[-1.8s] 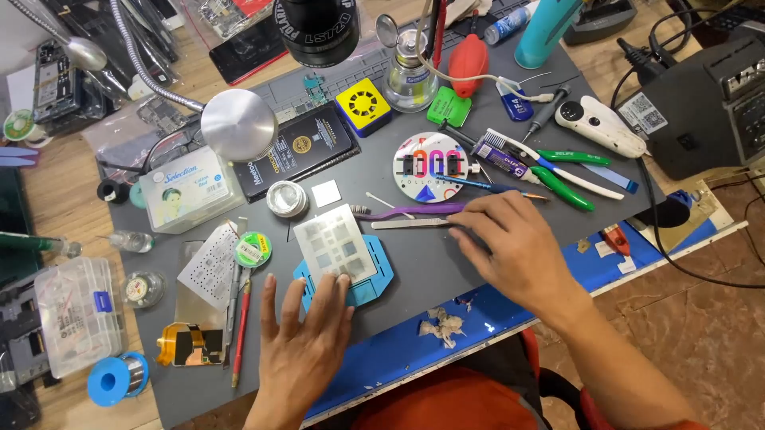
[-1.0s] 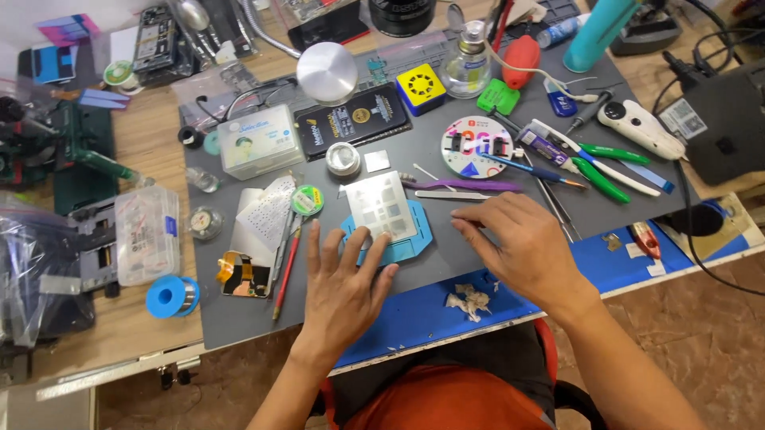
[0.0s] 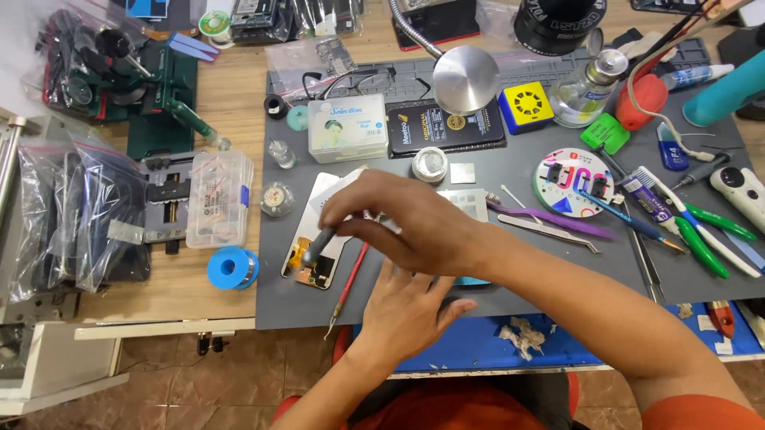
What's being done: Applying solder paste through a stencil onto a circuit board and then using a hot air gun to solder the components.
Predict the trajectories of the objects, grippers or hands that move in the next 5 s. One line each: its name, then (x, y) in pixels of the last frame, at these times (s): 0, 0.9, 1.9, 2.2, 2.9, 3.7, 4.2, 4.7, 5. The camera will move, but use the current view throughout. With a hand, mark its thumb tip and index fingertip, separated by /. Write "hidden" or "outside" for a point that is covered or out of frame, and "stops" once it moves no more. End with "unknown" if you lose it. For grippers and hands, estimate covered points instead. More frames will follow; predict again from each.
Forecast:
grey double-ended metal spatula: (325, 238) (595, 205) (556, 265) (543, 268) (547, 279) (554, 269) (552, 278) stops
small open jar of solder paste: (430, 165) (430, 165) (440, 190) (439, 202) (439, 212) stops
left hand: (473, 300)/(461, 253) (441, 262)/(458, 250) (444, 211)/(439, 148) (446, 227)/(431, 161) (446, 243)/(425, 169) (443, 238)/(434, 176) (444, 234)/(436, 179) stops
right hand: (345, 227)/(328, 222) (549, 198)/(535, 184) (503, 221)/(498, 209) (488, 231)/(480, 221) (488, 243)/(483, 236) (493, 232)/(484, 219) (490, 236)/(484, 231) (489, 236)/(483, 233) (487, 236)/(480, 236)

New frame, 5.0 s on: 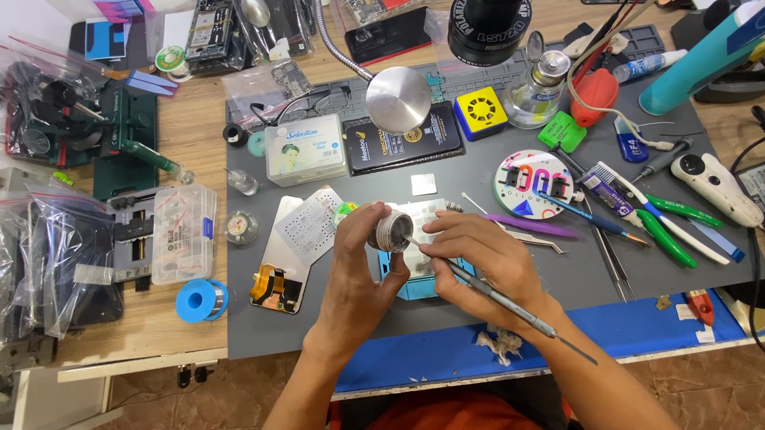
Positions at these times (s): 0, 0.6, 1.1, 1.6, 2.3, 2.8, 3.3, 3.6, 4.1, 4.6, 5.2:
grey double-ended metal spatula: (498, 297) (492, 302) (519, 234) (497, 295) (523, 271) (516, 300) (509, 324) (500, 333) (493, 343) (522, 274) (555, 267)
small open jar of solder paste: (391, 232) (392, 232) (396, 231) (396, 233) (388, 242) (393, 249) (393, 255) (391, 254) (390, 254) (393, 254) (273, 220)
left hand: (398, 252)/(378, 205) (400, 252)/(383, 206) (407, 256)/(375, 205) (406, 252)/(380, 209) (405, 257)/(376, 232) (409, 271)/(388, 225) (409, 272)/(391, 250) (407, 268)/(390, 250) (403, 265)/(394, 250) (408, 271)/(386, 248) (295, 237)/(261, 209)
right hand: (431, 255)/(425, 255) (429, 258)/(422, 255) (480, 223)/(459, 222) (436, 253)/(430, 244) (460, 244)/(445, 236) (444, 263)/(431, 255) (431, 277)/(426, 268) (429, 283)/(424, 274) (429, 293)/(422, 282) (465, 258)/(448, 253) (506, 243)/(493, 235)

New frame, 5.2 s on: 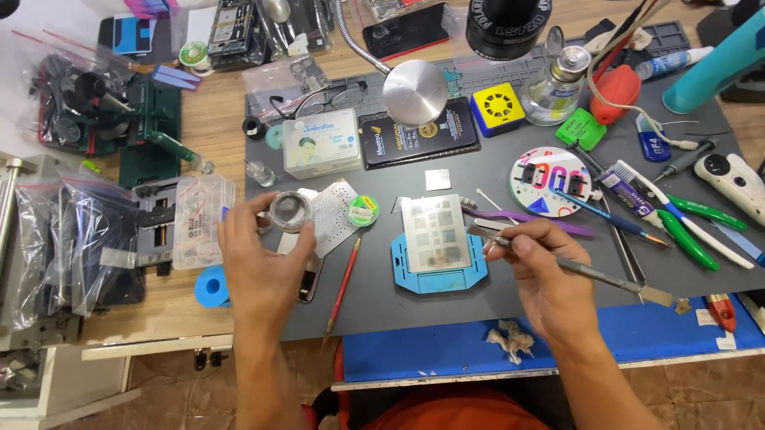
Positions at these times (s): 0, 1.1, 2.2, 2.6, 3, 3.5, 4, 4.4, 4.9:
grey double-ended metal spatula: (569, 264) (707, 309) (657, 294) (584, 287) (529, 289) (507, 290) (503, 309) (510, 322) (521, 308)
left hand: (310, 227)/(277, 199) (335, 224)/(336, 206) (361, 262)/(355, 271) (427, 272)/(436, 255) (419, 281)/(434, 260) (424, 286)/(438, 262) (427, 289)/(439, 263) (430, 296)/(440, 263) (430, 300)/(440, 263)
right hand: (520, 239)/(506, 231) (678, 241)/(672, 218) (618, 237)/(613, 220) (548, 256)/(538, 238) (501, 263)/(489, 249) (480, 265)/(468, 251) (471, 283)/(467, 259) (470, 282)/(469, 264) (466, 281)/(462, 266)

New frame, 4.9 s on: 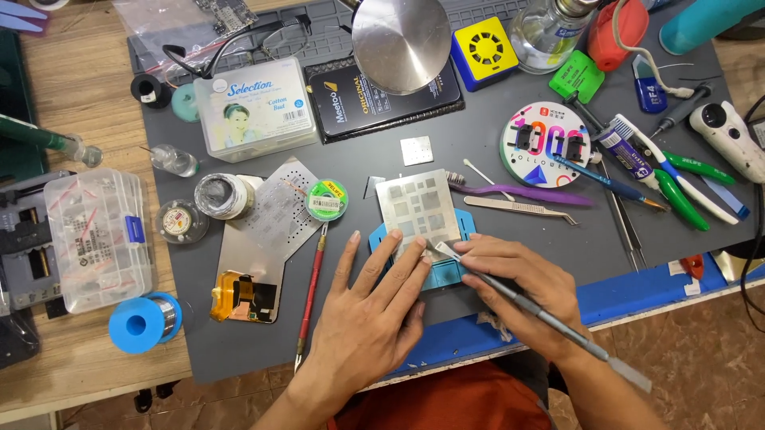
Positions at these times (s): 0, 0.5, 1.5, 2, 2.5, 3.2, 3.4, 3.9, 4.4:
grey double-ended metal spatula: (539, 313) (555, 276) (569, 254) (555, 250) (512, 265) (531, 240) (527, 255) (537, 234) (538, 240)
left hand: (424, 302)/(432, 258) (423, 305)/(431, 260) (425, 307)/(428, 263) (424, 307)/(427, 263) (424, 308)/(428, 263) (441, 323)/(439, 263) stops
right hand: (468, 281)/(463, 264) (470, 268)/(457, 253) (485, 255)/(484, 242) (551, 260)/(573, 253) (478, 278)/(452, 261) (491, 255)/(460, 238) (490, 263)/(460, 245) (497, 254)/(458, 245) (469, 260)/(445, 248)

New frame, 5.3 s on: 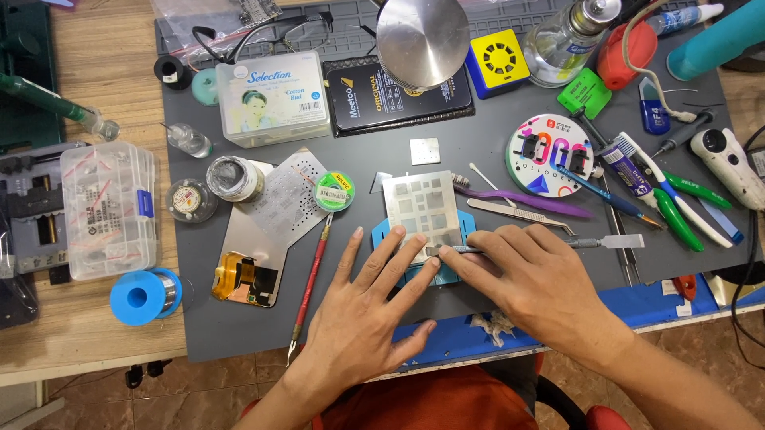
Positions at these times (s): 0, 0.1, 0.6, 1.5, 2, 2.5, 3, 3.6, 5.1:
grey double-ended metal spatula: (533, 246) (533, 246) (529, 243) (544, 239) (528, 243) (523, 249) (527, 250) (534, 249) (546, 236)
right hand: (466, 261)/(444, 247) (466, 261)/(444, 246) (471, 259)/(447, 246) (503, 248)/(458, 245) (497, 248)/(452, 245) (475, 262)/(450, 248) (481, 264)/(453, 250) (496, 255)/(462, 242) (502, 245)/(460, 237)

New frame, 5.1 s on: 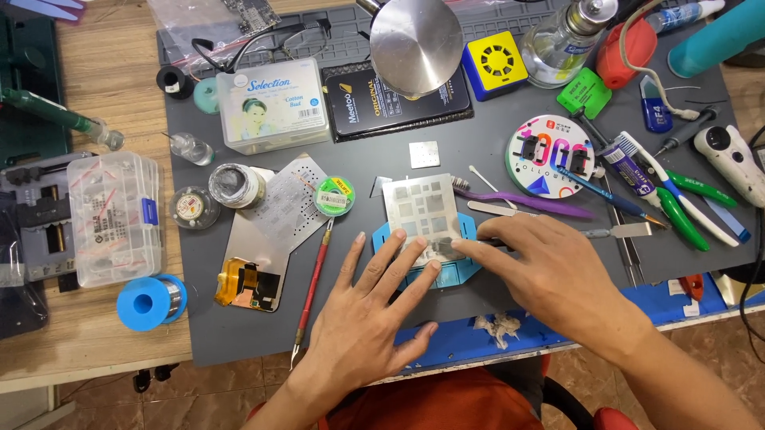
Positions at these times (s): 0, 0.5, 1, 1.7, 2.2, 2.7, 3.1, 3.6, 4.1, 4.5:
right hand: (502, 247)/(460, 240) (472, 263)/(449, 256) (465, 270)/(443, 256) (468, 274)/(445, 255) (469, 271)/(446, 254) (470, 272)/(446, 254) (470, 270)/(448, 253) (478, 263)/(449, 252) stops

